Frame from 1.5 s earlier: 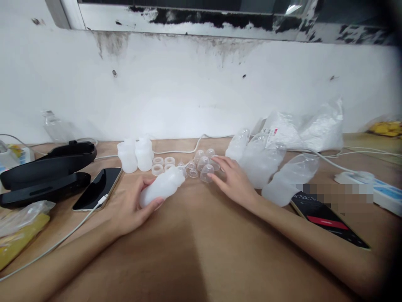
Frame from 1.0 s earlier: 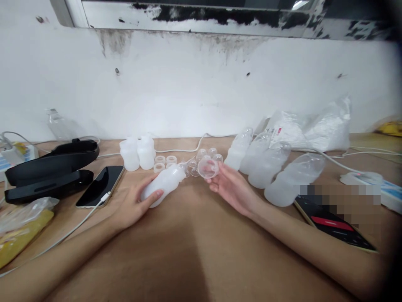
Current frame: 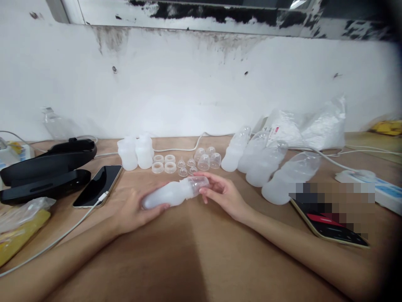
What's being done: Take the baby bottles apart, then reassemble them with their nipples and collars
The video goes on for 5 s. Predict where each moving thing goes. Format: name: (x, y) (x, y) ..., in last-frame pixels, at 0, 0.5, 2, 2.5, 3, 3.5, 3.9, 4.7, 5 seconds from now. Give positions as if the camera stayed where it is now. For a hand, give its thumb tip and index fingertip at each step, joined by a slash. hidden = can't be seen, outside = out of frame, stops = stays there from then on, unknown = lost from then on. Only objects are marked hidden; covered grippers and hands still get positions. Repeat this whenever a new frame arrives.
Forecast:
frosted baby bottle with collar and nipple: (167, 195) (173, 200) (243, 166) stops
clear dome bottle cap: (199, 185) (205, 184) (259, 140) stops
clear silicone nipple: (183, 171) (183, 171) (183, 171) (183, 171) (183, 171) (183, 169) (183, 169) (187, 176) (189, 188)
left hand: (168, 203)/(173, 183) (176, 207)/(178, 188) (169, 238)/(176, 195) unknown
right hand: (199, 189)/(193, 175) (201, 192)/(193, 178) (189, 237)/(179, 199) unknown

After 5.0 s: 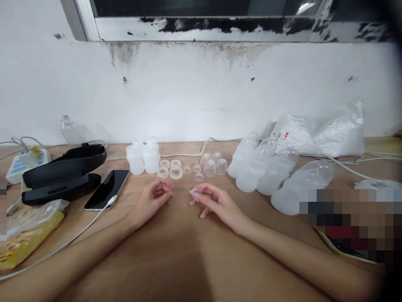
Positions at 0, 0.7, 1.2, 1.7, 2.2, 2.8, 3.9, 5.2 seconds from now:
translucent screw collar ring: (176, 173) (182, 163) (178, 190) (187, 197) (191, 201) (185, 198) (181, 202) (183, 196)
clear silicone nipple: (195, 195) (195, 198) (196, 196) (197, 191) (191, 199) (185, 197) stops
left hand: (173, 192)/(170, 191) (185, 163)/(188, 156) (176, 192)/(176, 183) (187, 202)/(187, 187) (189, 204)/(190, 191) (184, 197)/(184, 193) (181, 206)/(178, 201) (182, 198)/(182, 197)
right hand: (196, 196)/(195, 193) (195, 198)/(194, 197) (197, 200)/(196, 188) (203, 198)/(188, 189) (195, 204)/(188, 191) (186, 197)/(183, 193) (184, 208)/(181, 194) (187, 199)/(185, 191)

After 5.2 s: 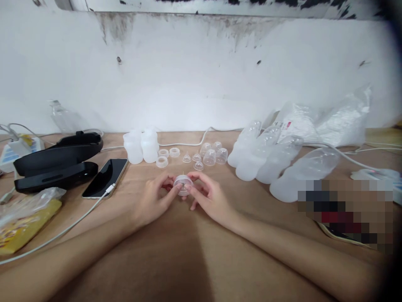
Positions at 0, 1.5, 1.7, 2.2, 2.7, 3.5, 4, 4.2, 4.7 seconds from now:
translucent screw collar ring: (183, 184) (182, 192) (183, 193) (180, 192) (183, 191) (182, 189) (185, 194) (189, 196) (195, 194)
clear silicone nipple: (183, 186) (182, 186) (183, 188) (180, 195) (183, 190) (182, 184) (186, 186) (192, 188) (198, 185)
left hand: (182, 186)/(181, 185) (180, 197)/(175, 196) (178, 196)/(175, 196) (177, 192)/(174, 191) (183, 186)/(181, 191) (183, 193)/(179, 191) (182, 196)/(180, 193) (180, 194)/(176, 172) (156, 147)/(145, 129)
right hand: (187, 186)/(185, 179) (184, 198)/(187, 190) (183, 197)/(187, 192) (185, 190)/(177, 183) (186, 186)/(179, 183) (186, 194)/(178, 180) (185, 192)/(183, 173) (191, 194)/(189, 174) (199, 190)/(195, 175)

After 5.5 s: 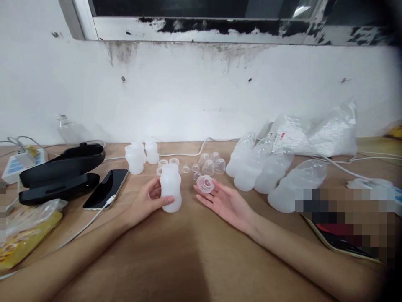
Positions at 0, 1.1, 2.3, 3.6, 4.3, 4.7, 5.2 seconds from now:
frosted baby bottle body: (171, 189) (171, 206) (174, 200) (177, 204) (166, 191) stops
clear dome bottle cap: (209, 168) (209, 168) (209, 168) (209, 168) (211, 168) (207, 180) (208, 180)
translucent screw collar ring: (205, 184) (196, 203) (199, 200) (198, 201) (184, 179) stops
clear silicone nipple: (206, 184) (206, 203) (209, 200) (207, 200) (192, 174) (189, 175) (189, 176)
left hand: (175, 198)/(173, 180) (174, 200)/(177, 197) (166, 185)/(172, 183) (176, 214)/(179, 194) (168, 193)/(167, 183) (166, 189)/(168, 182) (167, 189)/(170, 181)
right hand: (211, 180)/(205, 181) (199, 213)/(193, 195) (199, 209)/(196, 191) (200, 213)/(192, 192) (208, 168)/(210, 160) (215, 179)/(213, 183) (215, 178)/(213, 180)

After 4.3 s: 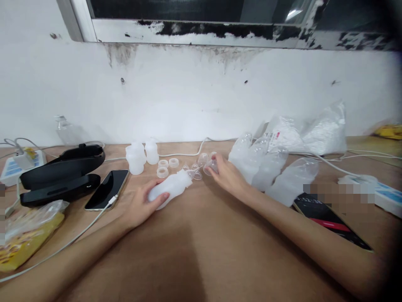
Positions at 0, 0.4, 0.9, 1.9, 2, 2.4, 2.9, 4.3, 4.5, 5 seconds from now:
frosted baby bottle body: (168, 190) (167, 192) (167, 192) (172, 200) (173, 200) (189, 203) (265, 186) (263, 184) stops
clear dome bottle cap: (210, 167) (207, 179) (208, 179) (205, 190) (206, 190) (223, 184) (283, 163) (280, 159) stops
translucent screw collar ring: (185, 178) (183, 179) (184, 180) (193, 194) (194, 193) (209, 190) (277, 171) hidden hidden hidden
clear silicone nipple: (192, 173) (189, 174) (190, 176) (200, 192) (201, 191) (218, 186) hidden hidden hidden hidden
left hand: (169, 191)/(168, 182) (167, 188)/(169, 181) (168, 188)/(171, 181) (176, 207)/(179, 188) (178, 205)/(180, 188) (183, 213)/(183, 182) (183, 210)/(186, 187) (179, 236)/(187, 200) unknown
right hand: (208, 167)/(210, 159) (215, 178)/(213, 181) (215, 177)/(212, 178) (205, 200)/(197, 183) (206, 199)/(198, 182) (223, 198)/(209, 176) (268, 169)/(269, 159) (194, 234)/(184, 202) (194, 234)/(184, 202) (198, 188)/(200, 169)

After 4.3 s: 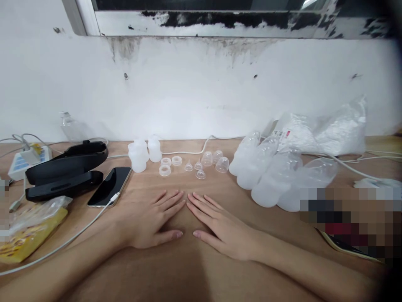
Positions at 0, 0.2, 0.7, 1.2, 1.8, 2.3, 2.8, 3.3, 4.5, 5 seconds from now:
translucent screw collar ring: (165, 170) (165, 170) (166, 171) (181, 192) (181, 194) (173, 184) (186, 192) (187, 193) (188, 194) (188, 191)
clear silicone nipple: (200, 174) (200, 174) (200, 174) (202, 173) (201, 186) (201, 188) (193, 185) (188, 192) (189, 189) (189, 193)
right hand: (196, 236)/(186, 202) (196, 236)/(186, 203) (201, 188)/(204, 169) (203, 176)/(203, 171) (203, 191)/(198, 185) (202, 192)/(198, 186) (203, 193)/(189, 187) (195, 188)/(190, 180) (189, 201)/(192, 194) (191, 192)/(188, 186)

